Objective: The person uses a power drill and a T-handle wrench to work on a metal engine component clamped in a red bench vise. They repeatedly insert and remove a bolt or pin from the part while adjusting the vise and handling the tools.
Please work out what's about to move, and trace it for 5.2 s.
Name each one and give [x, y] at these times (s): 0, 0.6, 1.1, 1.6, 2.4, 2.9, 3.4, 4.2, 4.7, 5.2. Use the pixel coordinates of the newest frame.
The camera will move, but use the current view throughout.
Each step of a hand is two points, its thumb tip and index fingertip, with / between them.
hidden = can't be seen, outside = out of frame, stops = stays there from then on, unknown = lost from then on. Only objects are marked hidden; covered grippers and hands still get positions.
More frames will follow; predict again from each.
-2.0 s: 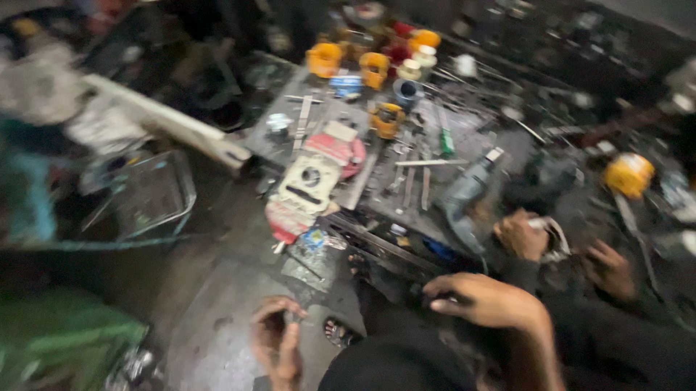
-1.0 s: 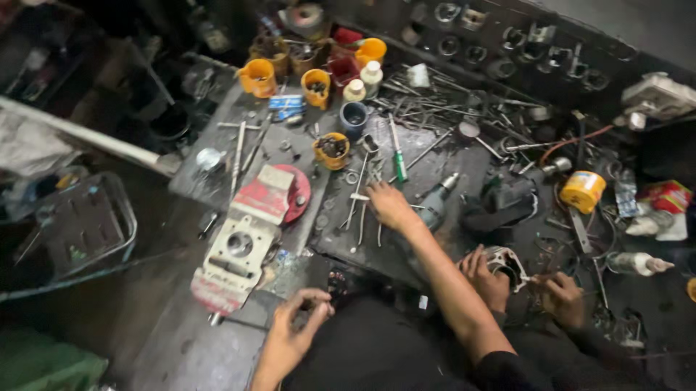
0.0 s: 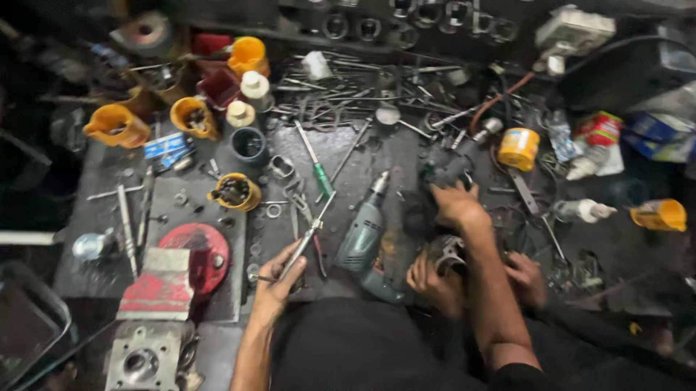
steel T-handle wrench: [298, 251] [300, 262] [296, 272] [298, 276] [284, 280] [270, 288] [300, 273] [278, 294] [278, 287] [288, 274]
black cloth rag: [426, 206] [426, 206] [441, 233] [422, 187] [347, 216] [298, 260] [341, 232] [395, 195] stops
small silver cutter head: [318, 225] [333, 238] [328, 247] hidden hidden hidden hidden [309, 289] [305, 291] [317, 276]
left hand: [306, 263]/[308, 243] [315, 268]/[311, 249] [310, 279]/[307, 260] [308, 279]/[310, 260] [288, 287]/[290, 265] [282, 293]/[288, 264] [289, 271]/[275, 234] [248, 275]/[244, 292] [249, 268]/[253, 280] [248, 253]/[261, 262]
right hand: [439, 219]/[434, 189] [461, 230]/[466, 197] [444, 232]/[444, 218] [400, 211]/[405, 166] [327, 263]/[316, 227] [321, 277]/[301, 238] [343, 266]/[329, 239] [305, 300]/[311, 267] [303, 285]/[300, 282] [319, 274]/[305, 273]

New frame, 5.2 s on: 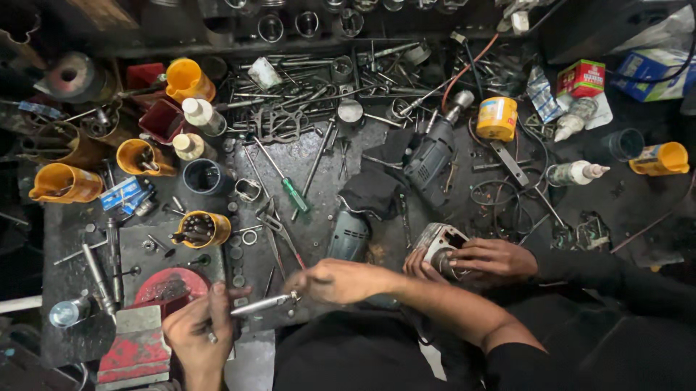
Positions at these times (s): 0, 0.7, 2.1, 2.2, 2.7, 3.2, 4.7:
steel T-handle wrench: [259, 306] [268, 298] [265, 305] [261, 289] [241, 301] outside outside
small blue cutter head: hidden hidden [375, 70] [365, 87] [308, 202] hidden outside
left hand: [216, 286]/[234, 290] [231, 280]/[249, 286] [236, 293]/[255, 294] [250, 296]/[255, 280] [253, 309]/[236, 284] [243, 383]/[248, 360] outside
right hand: [297, 294]/[283, 294] [318, 291]/[316, 289] [376, 82]/[374, 64] [370, 99]/[364, 83] [318, 209]/[299, 190] outside outside

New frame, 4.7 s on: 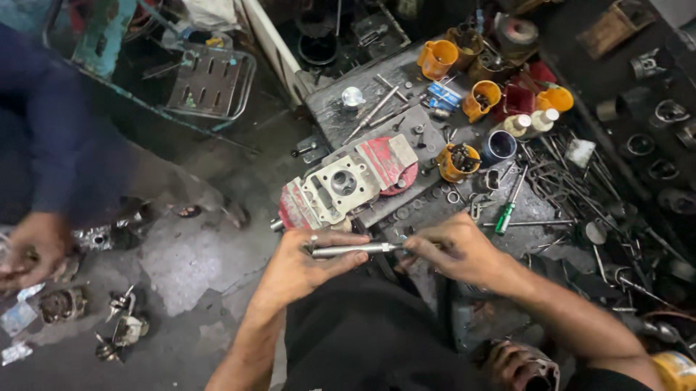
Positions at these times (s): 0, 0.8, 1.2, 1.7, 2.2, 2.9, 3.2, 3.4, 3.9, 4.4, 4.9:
steel T-handle wrench: [348, 250] [280, 230] [247, 225] [198, 202] [183, 191] [216, 176] [213, 168] [214, 160] [181, 148] [163, 133] [402, 225]
small blue cutter head: [402, 249] [323, 219] [302, 216] [249, 193] [237, 192] [262, 190] [260, 188] [254, 180] [207, 171] [198, 148] [436, 198]
left hand: [359, 260]/[363, 240] [292, 238]/[297, 219] [248, 229]/[256, 216] [201, 206]/[209, 192] [151, 165]/[183, 169] [176, 138]/[206, 141] [166, 132]/[190, 145] [177, 124]/[194, 142] [149, 104]/[161, 133] [121, 112]/[150, 119] [223, 177]/[241, 165]
right hand: [412, 243]/[410, 245] [342, 228]/[330, 215] [305, 197]/[315, 212] [254, 174]/[275, 219] [252, 170]/[255, 211] [283, 175]/[268, 221] [288, 172]/[261, 210] [284, 170]/[252, 210] [237, 166]/[191, 206] [136, 197]/[178, 172] [417, 245]/[374, 199]

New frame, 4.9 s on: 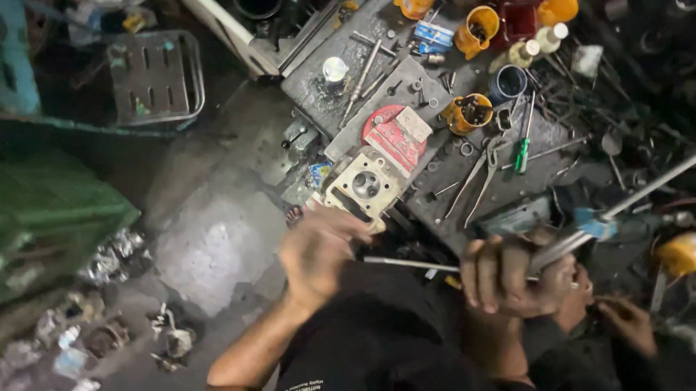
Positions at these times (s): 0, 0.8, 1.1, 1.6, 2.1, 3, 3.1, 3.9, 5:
steel T-handle wrench: [557, 252] [437, 225] [402, 215] [381, 210] [397, 206] [418, 219] [411, 221] [395, 214] [401, 217]
small blue cutter head: [595, 224] [405, 201] [374, 197] [362, 193] [366, 191] [398, 206] [396, 203] [373, 198] [378, 203]
left hand: [363, 244]/[368, 221] [314, 219]/[314, 209] [341, 205]/[329, 180] [340, 200]/[327, 162] [344, 195]/[322, 153] [400, 285]/[369, 234] [404, 252]/[383, 197] [350, 260]/[345, 252] [359, 270]/[353, 256]
right hand: [569, 265]/[524, 233] [431, 225]/[419, 201] [419, 216]/[391, 189] [397, 227]/[360, 214] [406, 195]/[403, 179] [434, 258]/[410, 230] [421, 254]/[410, 235] [413, 252]/[386, 216] [407, 251]/[384, 212]

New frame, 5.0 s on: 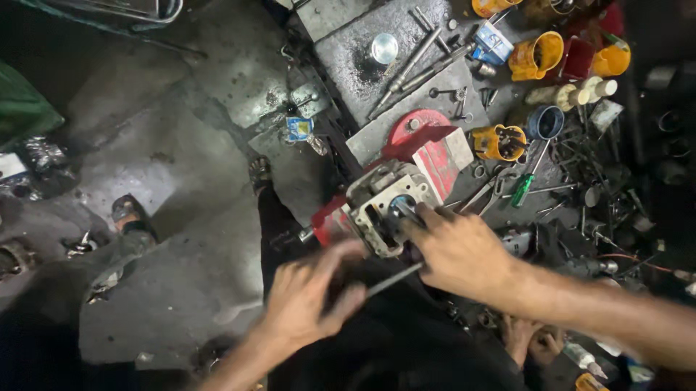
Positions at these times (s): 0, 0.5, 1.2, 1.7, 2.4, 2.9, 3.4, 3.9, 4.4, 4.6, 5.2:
steel T-handle wrench: [422, 230] [446, 227] [417, 229] [446, 242] [420, 229] [431, 236] [405, 219] [436, 227] [410, 231] [406, 220] [430, 224]
small blue cutter head: [401, 206] [418, 202] [399, 212] [412, 209] [404, 212] [401, 206] [388, 201] [409, 203] [386, 205] [391, 204] [400, 195]
left hand: [372, 282]/[362, 258] [540, 202]/[537, 201] [374, 295]/[362, 255] [522, 204]/[528, 195] [365, 291]/[328, 215] [535, 209]/[557, 186] [340, 275]/[341, 255] [503, 213]/[498, 194] [385, 283]/[377, 265] [367, 298]/[363, 254] [516, 202]/[520, 176]
right hand: [419, 267]/[405, 219] [447, 223]/[448, 222] [424, 270]/[402, 222] [451, 218]/[439, 206] [434, 274]/[401, 223] [455, 239]/[435, 216] [416, 261]/[401, 214] [437, 218]/[422, 207] [437, 267]/[420, 219] [421, 272]/[398, 219] [459, 238]/[439, 214]

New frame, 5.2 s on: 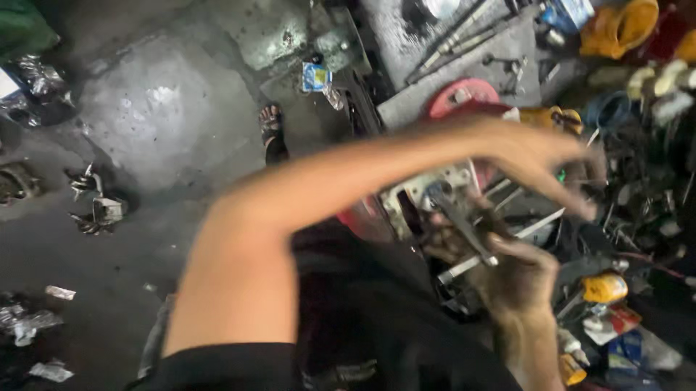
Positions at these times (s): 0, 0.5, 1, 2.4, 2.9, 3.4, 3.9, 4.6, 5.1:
steel T-handle wrench: [468, 231] [444, 231] [476, 248] [465, 271] [442, 250] [454, 246] [544, 314] [468, 270] [470, 265]
small blue cutter head: [437, 193] [430, 209] [443, 209] hidden [429, 229] [422, 206] [579, 305] [486, 254] [485, 251]
left hand: [584, 227]/[584, 190] [378, 332]/[380, 265] [557, 242]/[550, 224] [475, 254]/[405, 239] [413, 322]/[403, 241] [547, 253]/[549, 234] [276, 151]/[278, 149] [372, 196]/[376, 170] [397, 185]/[394, 161]
right hand: [501, 254]/[479, 221] [445, 288]/[433, 225] [483, 249]/[465, 225] [527, 290]/[546, 236] [447, 304]/[426, 251] [482, 265]/[461, 252] [514, 318]/[498, 298] [452, 279]/[457, 271] [453, 273]/[459, 266]

